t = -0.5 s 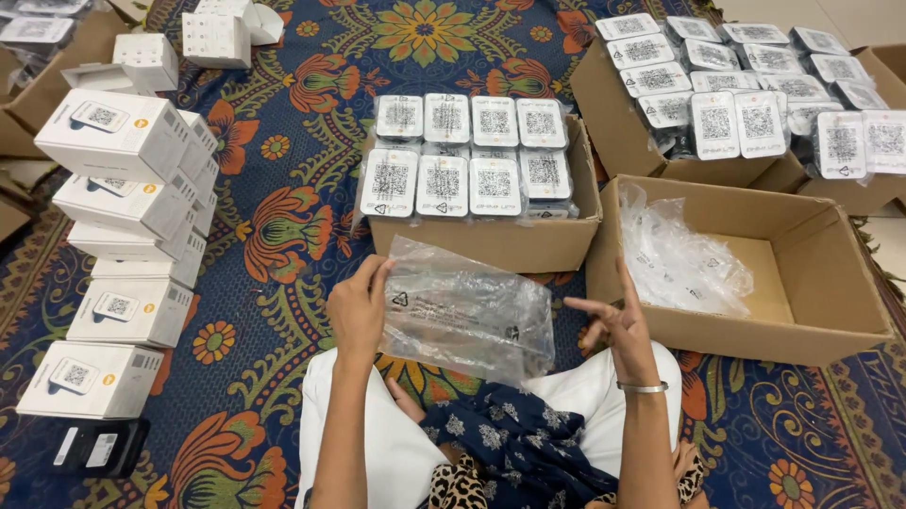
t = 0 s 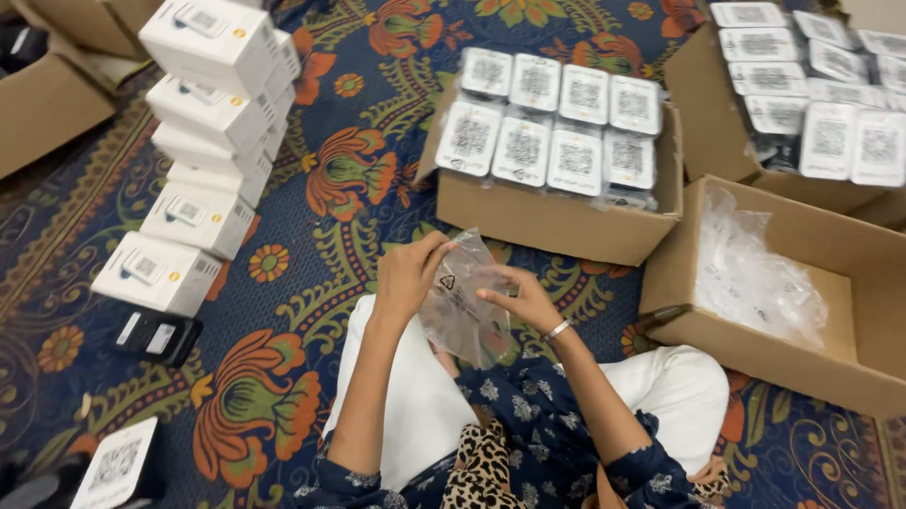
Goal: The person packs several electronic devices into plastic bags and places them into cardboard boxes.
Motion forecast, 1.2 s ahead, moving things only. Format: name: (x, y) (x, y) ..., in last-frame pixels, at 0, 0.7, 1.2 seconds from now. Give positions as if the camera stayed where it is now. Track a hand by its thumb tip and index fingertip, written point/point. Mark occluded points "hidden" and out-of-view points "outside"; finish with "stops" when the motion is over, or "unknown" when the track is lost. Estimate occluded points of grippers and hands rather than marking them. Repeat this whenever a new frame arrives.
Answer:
clear plastic bag: (467, 300) (276, 366) (302, 348)
black device with white QR code face: (118, 467) (118, 467) (162, 403)
left hand: (452, 245)/(444, 247) (186, 393)/(147, 395) (202, 408)/(137, 401)
right hand: (481, 296)/(481, 268) (292, 346)/(290, 342) (317, 325)/(313, 324)

